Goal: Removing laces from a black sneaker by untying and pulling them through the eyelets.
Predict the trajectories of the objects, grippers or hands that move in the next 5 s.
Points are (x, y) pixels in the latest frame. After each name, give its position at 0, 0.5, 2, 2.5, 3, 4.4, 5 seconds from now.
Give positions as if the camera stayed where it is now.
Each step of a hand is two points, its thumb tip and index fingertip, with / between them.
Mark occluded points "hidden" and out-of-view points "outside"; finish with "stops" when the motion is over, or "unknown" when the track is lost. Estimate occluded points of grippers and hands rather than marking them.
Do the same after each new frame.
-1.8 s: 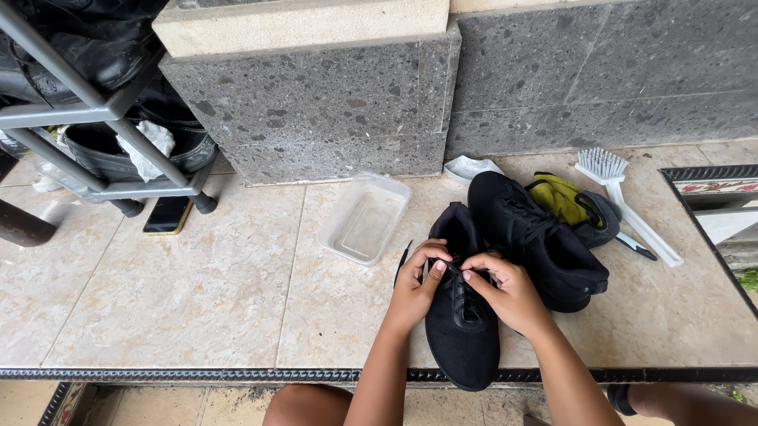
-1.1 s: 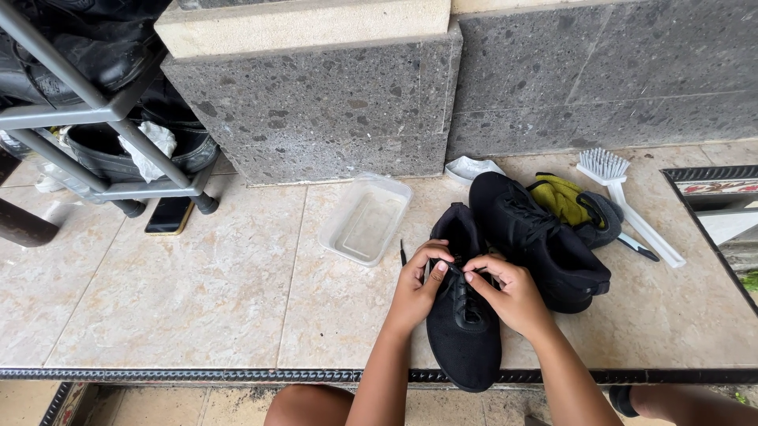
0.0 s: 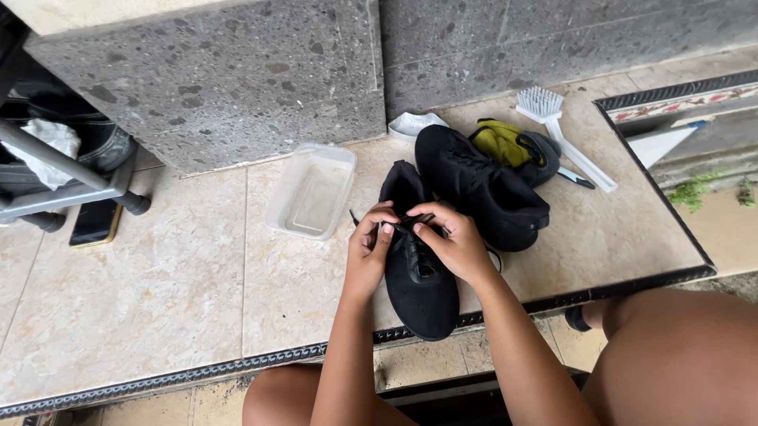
right hand: (416, 226)/(409, 212) (416, 229)/(407, 214) (418, 221)/(407, 222) (418, 227)/(409, 219) (425, 219)/(418, 215) (415, 233)/(408, 228) (420, 224)/(417, 214)

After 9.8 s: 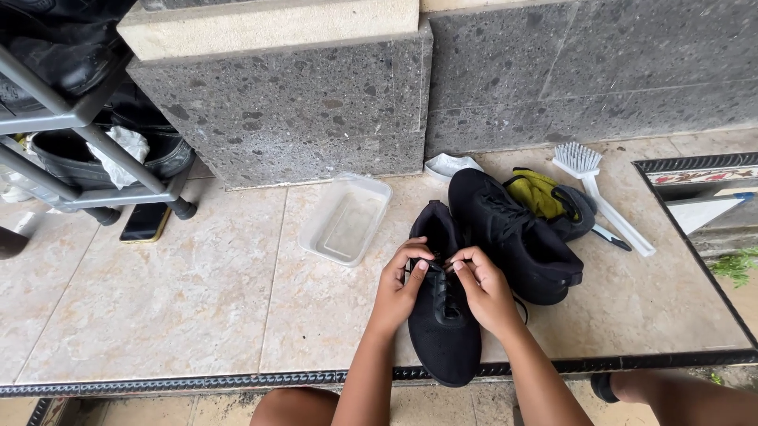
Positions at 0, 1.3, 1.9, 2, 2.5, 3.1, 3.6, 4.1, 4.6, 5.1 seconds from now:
black shoelace: (439, 270) (434, 271) (433, 270) (434, 271) (441, 275) (442, 275) (463, 271) stops
left hand: (425, 259)/(432, 258) (420, 257)/(427, 258) (420, 257)/(427, 258) (421, 258)/(428, 258) (433, 281)/(430, 260) (438, 273)/(428, 265) (452, 287)/(443, 276) (444, 276)/(440, 281) (442, 275)/(436, 287) (454, 283)/(442, 286)
right hand: (461, 265)/(452, 263) (449, 269)/(441, 267) (447, 270)/(440, 267) (448, 267)/(440, 266) (462, 262)/(451, 261) (467, 260)/(457, 258) (501, 243)/(492, 234) (475, 291)/(484, 265) (470, 290)/(479, 295) (487, 287)/(481, 253)

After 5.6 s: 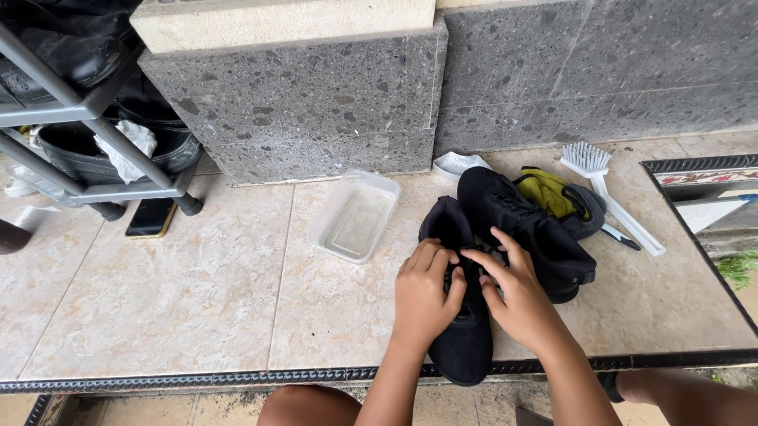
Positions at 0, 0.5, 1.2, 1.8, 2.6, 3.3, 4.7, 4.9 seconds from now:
left hand: (456, 269)/(456, 262) (459, 271)/(472, 263) (459, 263)/(463, 264) (455, 263)/(459, 264) (452, 260)/(456, 264) (429, 258)/(440, 264) (458, 274)/(463, 271) (456, 272)/(459, 274)
right hand: (487, 283)/(464, 254) (492, 283)/(476, 262) (502, 281)/(477, 260) (506, 284)/(479, 262) (502, 289)/(477, 263) (503, 289)/(478, 262) (506, 286)/(481, 261) (511, 286)/(482, 262)

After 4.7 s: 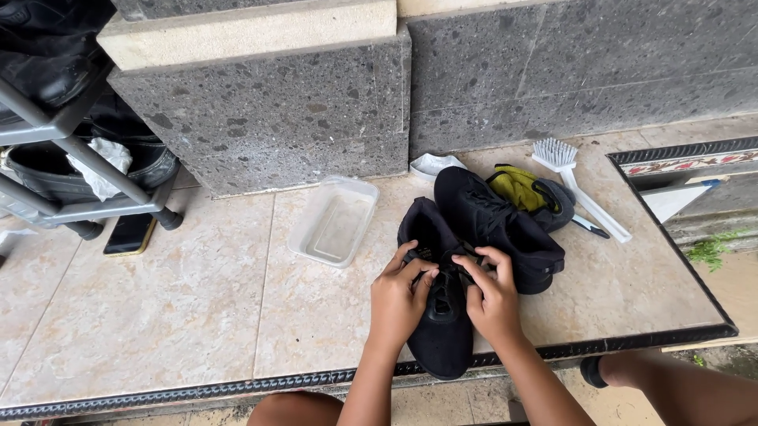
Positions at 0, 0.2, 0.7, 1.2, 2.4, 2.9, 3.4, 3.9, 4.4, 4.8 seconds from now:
black shoelace: (445, 276) (443, 275) (442, 273) (442, 274) (432, 277) (462, 276) (462, 277) (480, 271) (465, 279) (458, 275)
left hand: (432, 271)/(436, 268) (431, 269)/(434, 272) (429, 267)/(427, 266) (423, 266)/(423, 265) (385, 265)/(390, 265) (431, 268)/(444, 250) (435, 264)/(438, 266) (433, 262)/(437, 265) (419, 259)/(425, 260) (426, 259)/(430, 262)
right hand: (482, 281)/(456, 258) (487, 281)/(457, 259) (487, 277)/(456, 261) (488, 276)/(458, 259) (488, 280)/(457, 261) (501, 280)/(488, 263) (480, 280)/(477, 298) (577, 258)/(543, 266) (476, 294)/(476, 286) (479, 270)/(467, 264)

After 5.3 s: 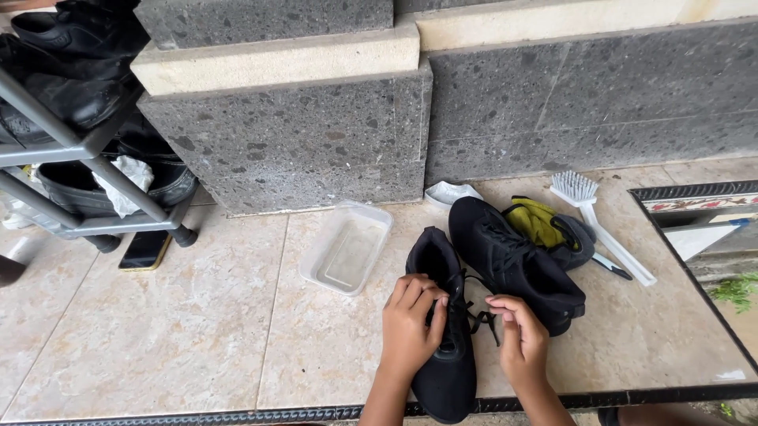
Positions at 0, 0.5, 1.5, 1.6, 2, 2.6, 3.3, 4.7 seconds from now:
left hand: (442, 296)/(446, 297) (447, 296)/(451, 294) (437, 301)/(443, 303) (446, 304)/(443, 283) (442, 302)/(447, 306) (446, 302)/(449, 300) (421, 303)/(425, 302) (440, 301)/(445, 302)
right hand: (508, 311)/(490, 304) (496, 304)/(459, 278) (494, 316)/(463, 286) (497, 315)/(465, 283) (505, 317)/(476, 278) (506, 314)/(478, 278) (506, 313)/(478, 281) (505, 313)/(476, 307)

